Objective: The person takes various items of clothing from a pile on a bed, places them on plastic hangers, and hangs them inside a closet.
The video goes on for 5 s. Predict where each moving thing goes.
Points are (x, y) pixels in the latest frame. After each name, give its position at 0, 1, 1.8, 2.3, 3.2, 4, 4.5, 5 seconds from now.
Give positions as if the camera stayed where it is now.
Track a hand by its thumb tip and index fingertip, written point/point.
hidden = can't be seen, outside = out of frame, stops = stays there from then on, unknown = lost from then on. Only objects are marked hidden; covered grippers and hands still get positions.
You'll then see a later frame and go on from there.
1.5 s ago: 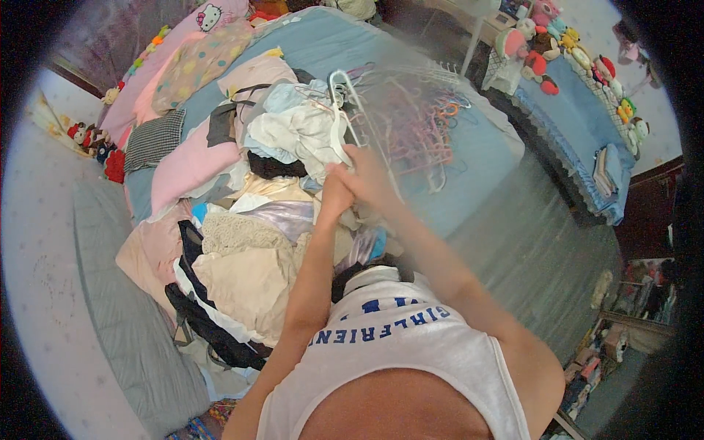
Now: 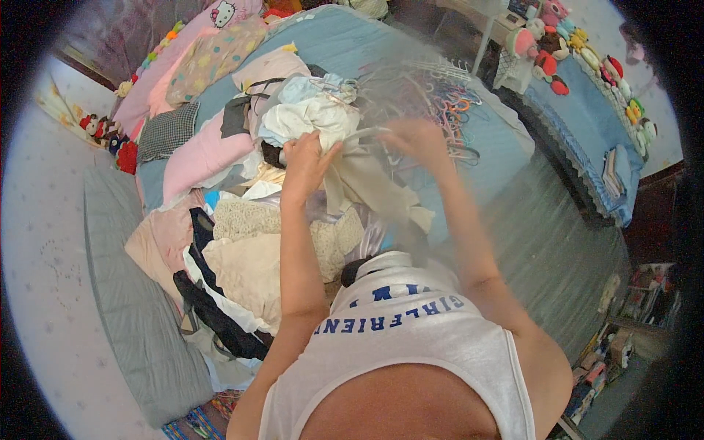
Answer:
white plastic hanger: (364, 136) (381, 88) (341, 107) (354, 152) (342, 113) (331, 139) (346, 115) (369, 113)
plain cream garment: (372, 189) (342, 191) (324, 207) (364, 172) (358, 139) (372, 157) (345, 145) (370, 145)
left hand: (339, 144)/(323, 140) (297, 126)/(303, 131) (267, 137)/(274, 143) (281, 151)/(283, 158) (299, 132)/(298, 141) (312, 135)/(300, 144) (250, 121)/(260, 121) (303, 111)/(286, 92)
right hand: (383, 137)/(386, 130) (371, 181)/(385, 171) (371, 181)/(370, 176) (442, 98)/(439, 96) (386, 103)/(413, 81) (373, 114)/(377, 109) (404, 111)/(411, 104) (420, 100)/(429, 93)

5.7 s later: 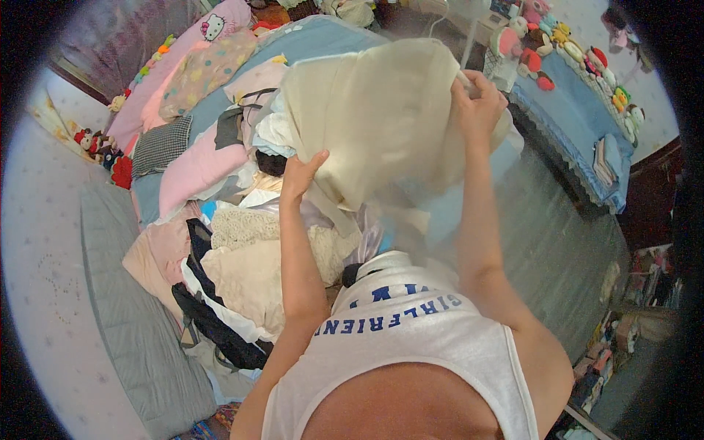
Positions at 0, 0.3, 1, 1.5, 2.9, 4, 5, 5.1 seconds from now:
white plastic hanger: (381, 64) (390, 37) (390, 118) (374, 135) (410, 25) (506, 142) (481, 116) (484, 115)
plain cream garment: (380, 126) (390, 119) (381, 146) (374, 151) (404, 89) (501, 162) (478, 136) (483, 135)
left hand: (326, 153)/(320, 147) (332, 170)/(319, 162) (336, 86)/(327, 87) (309, 93)/(309, 96) (396, 135)/(384, 116) (501, 225)/(499, 213) (477, 186)/(474, 181) (482, 174)/(478, 172)
right hand: (453, 80)/(463, 76) (469, 68)/(478, 66) (419, 84)/(433, 81) (403, 94)/(407, 91) (464, 32)/(473, 29) (524, 138)/(527, 144) (475, 133)/(478, 128) (480, 134)/(483, 128)

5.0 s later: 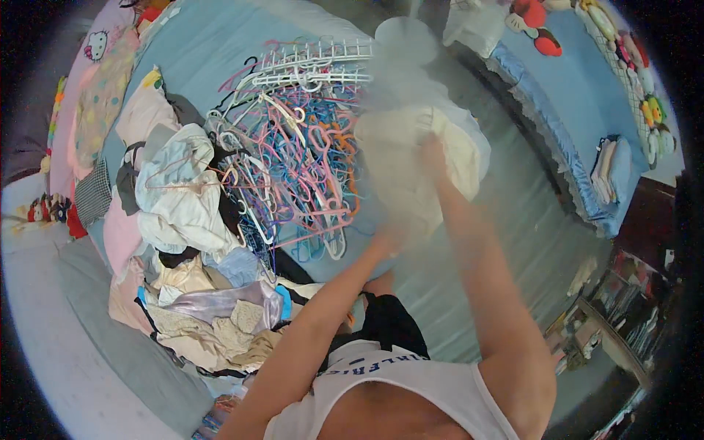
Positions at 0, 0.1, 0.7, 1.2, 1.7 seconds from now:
white plastic hanger: (429, 124) (436, 121) (433, 150) stops
plain cream garment: (416, 165) (424, 167) (430, 176) stops
left hand: (404, 236)/(403, 226) (412, 224)/(409, 215) (297, 253)/(303, 258) (200, 310)/(195, 310) (221, 301)/(220, 295)
right hand: (418, 149)/(424, 137) (425, 149)/(433, 138) (295, 271)/(294, 266) (251, 310)/(252, 305) (228, 312)/(226, 300)

